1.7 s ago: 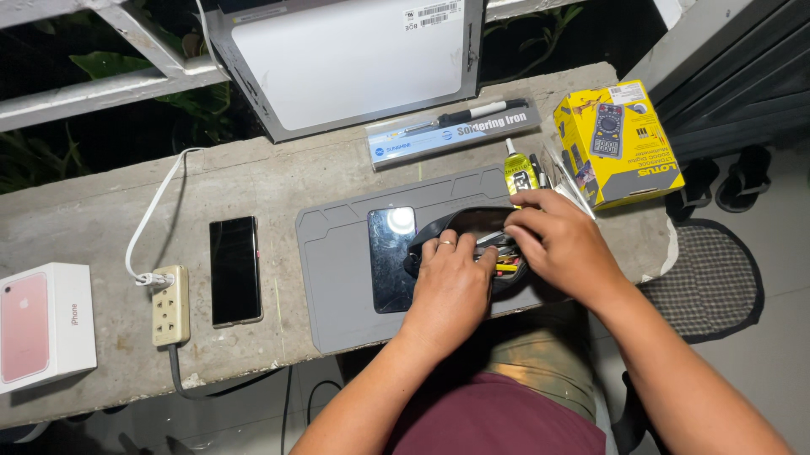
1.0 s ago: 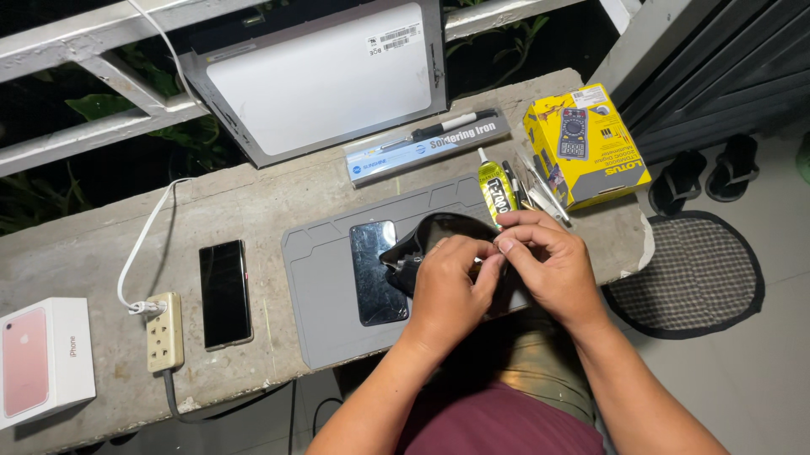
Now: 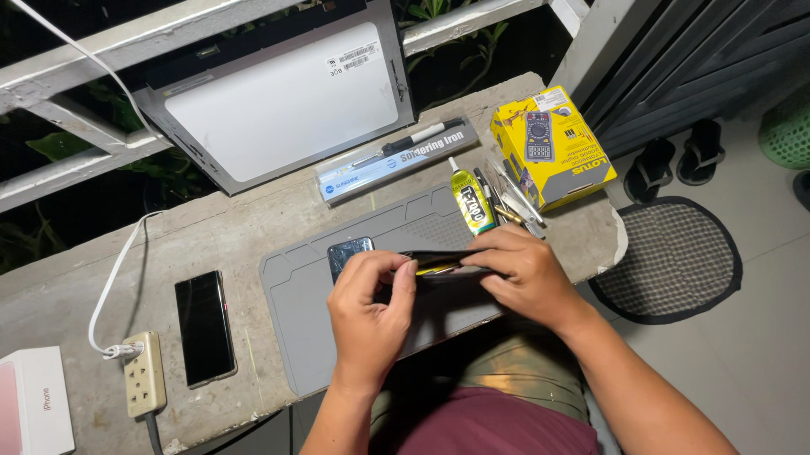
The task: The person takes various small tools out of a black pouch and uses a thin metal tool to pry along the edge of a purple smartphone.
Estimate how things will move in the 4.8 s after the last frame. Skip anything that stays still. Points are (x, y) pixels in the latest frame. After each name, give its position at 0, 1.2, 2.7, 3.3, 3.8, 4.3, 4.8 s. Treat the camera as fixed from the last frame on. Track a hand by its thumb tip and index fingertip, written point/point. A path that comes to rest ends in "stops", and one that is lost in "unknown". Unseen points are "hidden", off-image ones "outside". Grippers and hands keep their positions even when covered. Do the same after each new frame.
black tool pouch: (440, 276) (493, 178) stops
purple smartphone: (349, 260) (349, 260) (352, 281) (342, 296) (340, 298) (332, 300) (333, 303)
thin metal SIM ejector pin: hidden (420, 277) (395, 261) hidden hidden hidden hidden
left hand: (407, 263)/(407, 268) (421, 288)/(418, 293) (377, 294)/(344, 276) (355, 307)/(357, 294) (351, 307)/(356, 294) stops
right hand: (485, 267)/(464, 262) (452, 278)/(448, 260) (399, 263)/(397, 260) (384, 275)/(382, 274) (390, 266)/(387, 267) (370, 273)/(369, 275) (368, 272)/(364, 275)

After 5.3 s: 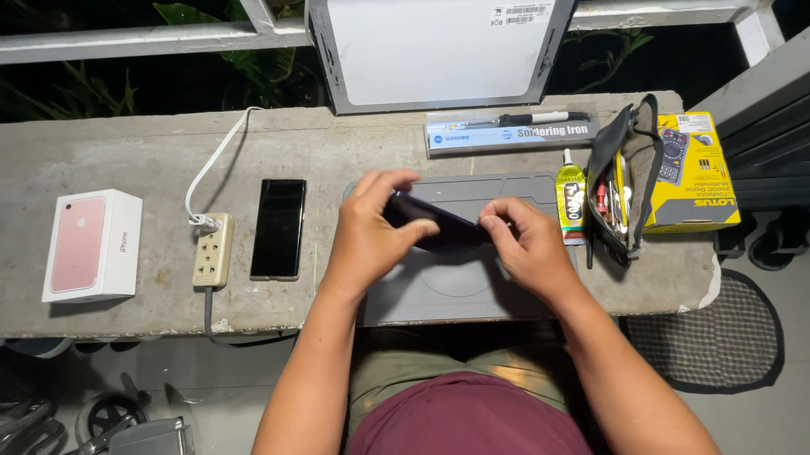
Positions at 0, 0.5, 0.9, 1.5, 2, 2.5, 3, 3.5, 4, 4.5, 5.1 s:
left hand: (437, 228)/(418, 176) (415, 172)/(398, 175) (440, 200)/(421, 185) (458, 236)/(430, 191) (458, 233)/(428, 190) (452, 232)/(426, 197) (450, 232)/(424, 196) (450, 233)/(416, 194) (447, 234)/(411, 193) (454, 240)/(413, 190) (460, 235)/(421, 191)
right hand: (488, 217)/(484, 217) (479, 234)/(472, 235) (489, 232)/(484, 232) (477, 256)/(472, 256) (476, 259)/(474, 268) (468, 256)/(468, 267) (470, 258)/(469, 265) (493, 240)/(488, 242) (471, 267)/(463, 253) (473, 272)/(468, 261) (479, 266)/(468, 257)

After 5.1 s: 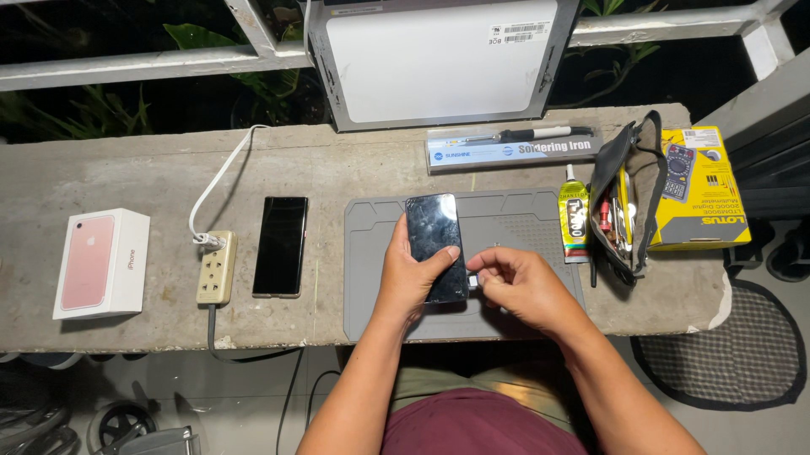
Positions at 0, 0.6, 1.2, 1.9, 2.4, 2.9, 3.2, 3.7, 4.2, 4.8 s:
purple smartphone: (437, 249) (438, 248) (444, 266) (442, 269) (440, 258) (436, 253) (429, 248) (430, 244) (437, 232) (445, 230)
small SIM card tray: (473, 282) (490, 273) (428, 214) (352, 216) stops
left hand: (462, 251)/(422, 206) (466, 251)/(422, 203) (440, 265)/(411, 216) (441, 259)/(429, 266) (437, 256)/(406, 219) (423, 246)/(415, 217) (419, 242)/(408, 217) (416, 255)/(393, 218) (431, 256)/(415, 216) (440, 254)/(424, 216)
right hand: (482, 280)/(470, 272) (499, 278)/(492, 260) (439, 213)/(437, 196) (363, 206)/(364, 205) (489, 264)/(483, 256) (464, 295)/(450, 267) (466, 298)/(448, 282) (470, 285)/(463, 264) (481, 272)/(468, 266) (486, 274)/(495, 243)

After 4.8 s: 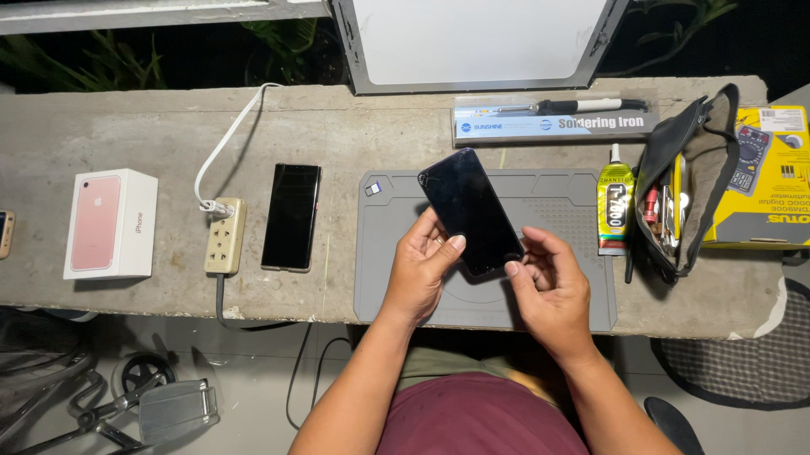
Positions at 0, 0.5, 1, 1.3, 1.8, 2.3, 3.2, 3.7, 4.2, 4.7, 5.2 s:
purple smartphone: (471, 212) (454, 237) (445, 240) (453, 245) (475, 262) (489, 284) (487, 282) (484, 283) (484, 285) (487, 295) (488, 287)
left hand: (464, 238)/(449, 195) (401, 213)/(476, 192) (395, 213)/(472, 192) (401, 216)/(479, 199) (431, 234)/(515, 220) (449, 245)/(516, 251) (455, 231)/(523, 252) (450, 229)/(511, 267) (453, 233)/(510, 276) (457, 239)/(518, 289) (502, 276)/(508, 270)
right hand: (513, 263)/(526, 230) (463, 309)/(464, 291) (493, 303)/(484, 281) (508, 304)/(491, 262) (529, 299)/(500, 242) (539, 245)/(528, 209) (528, 250)/(526, 206) (516, 273)/(520, 210) (521, 275)/(519, 217) (531, 259)/(525, 230) (535, 257)/(524, 242)

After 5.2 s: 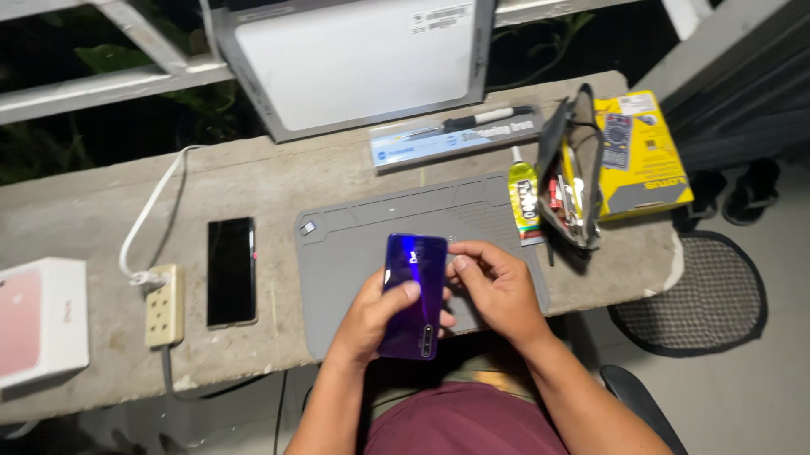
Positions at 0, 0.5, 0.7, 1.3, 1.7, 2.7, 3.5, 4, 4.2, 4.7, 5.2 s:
purple smartphone: (413, 297) (413, 282) stops
left hand: (424, 284)/(433, 277) (421, 275)/(433, 250) (425, 279)/(435, 255) (428, 281)/(433, 253) (426, 275)/(429, 262) (416, 270)/(418, 267) (438, 272)/(438, 262) (477, 267)/(478, 260) (509, 254)/(513, 239) (548, 256)/(576, 239) (542, 259)/(565, 226)
right hand: (458, 259)/(446, 248) (487, 258)/(478, 252) (489, 254)/(480, 247) (483, 259)/(476, 249) (479, 251)/(471, 248) (458, 244)/(460, 249) (567, 225)/(559, 221) (625, 192)/(613, 181) (611, 219)/(602, 210) (624, 240)/(591, 216) (605, 236)/(581, 206)

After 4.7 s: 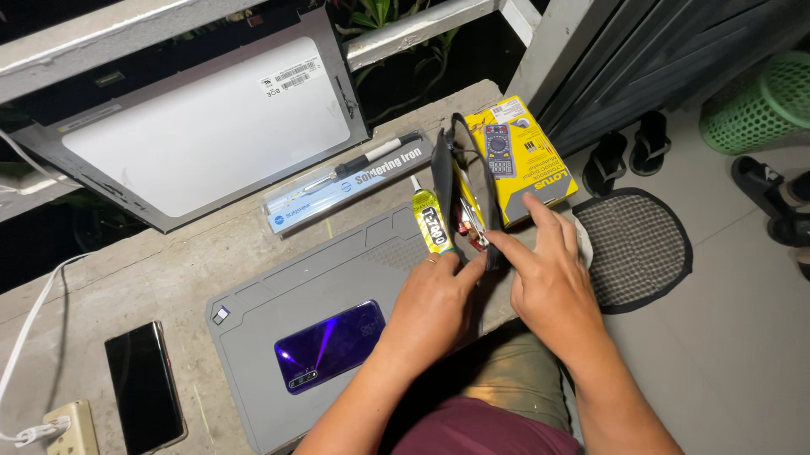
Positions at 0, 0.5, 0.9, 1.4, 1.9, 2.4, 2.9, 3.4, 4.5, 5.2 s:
black tool pouch: (466, 196) (469, 196) (460, 205) (454, 206) (457, 211) (450, 211) (451, 214) (451, 213) (450, 219) (444, 219)
left hand: (464, 283)/(486, 259) (462, 285)/(473, 249) (462, 289)/(470, 253) (456, 286)/(464, 258) (459, 284)/(451, 248) (458, 287)/(459, 240) (459, 284)/(442, 239) (462, 287)/(443, 237) (471, 362)/(471, 346) (471, 364)/(471, 351)
right hand: (525, 253)/(491, 237) (512, 248)/(485, 223) (525, 253)/(472, 231) (516, 264)/(457, 249) (508, 260)/(479, 229) (507, 266)/(461, 255) (505, 266)/(483, 232) (501, 267)/(478, 229) (502, 270)/(479, 252) (474, 274)/(460, 250)

